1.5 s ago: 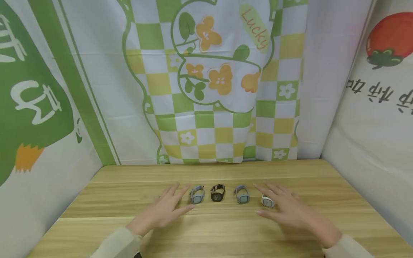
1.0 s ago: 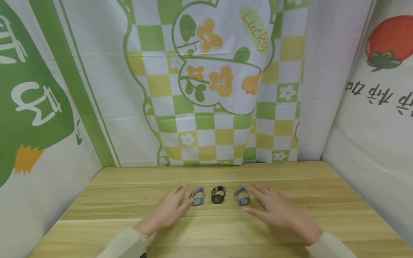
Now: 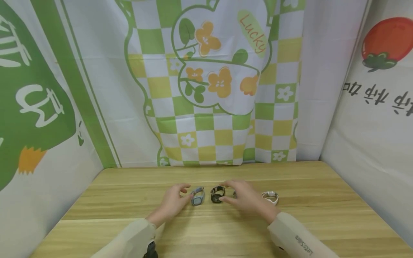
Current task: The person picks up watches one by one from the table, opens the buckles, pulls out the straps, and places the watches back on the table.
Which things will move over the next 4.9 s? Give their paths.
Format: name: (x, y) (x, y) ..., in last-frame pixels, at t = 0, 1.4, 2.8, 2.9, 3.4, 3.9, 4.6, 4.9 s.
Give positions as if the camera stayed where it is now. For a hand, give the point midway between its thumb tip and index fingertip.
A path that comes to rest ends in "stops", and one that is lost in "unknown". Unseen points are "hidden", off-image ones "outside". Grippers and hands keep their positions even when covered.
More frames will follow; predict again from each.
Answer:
right hand: (214, 189) (198, 186) (198, 187) (198, 188) (199, 186) (199, 183) stops

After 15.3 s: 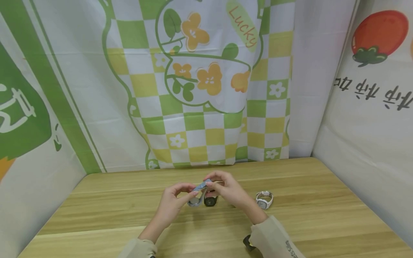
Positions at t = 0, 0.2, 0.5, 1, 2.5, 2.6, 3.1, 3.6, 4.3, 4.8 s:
left hand: (193, 189) (194, 189) (193, 189) (194, 191) (198, 188) (200, 187) (202, 187) (201, 184) (201, 188) (200, 189)
right hand: (200, 182) (198, 183) (199, 183) (202, 179) (204, 171) (204, 171) (205, 171) (208, 168) stops

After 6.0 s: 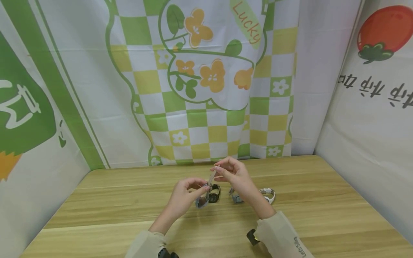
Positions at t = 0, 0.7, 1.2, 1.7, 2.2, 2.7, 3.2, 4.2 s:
left hand: (203, 184) (204, 183) (203, 182) (202, 181) (204, 183) (204, 182) (202, 180) (195, 176)
right hand: (210, 166) (209, 167) (207, 169) (207, 169) (207, 170) (206, 169) (206, 166) (204, 174)

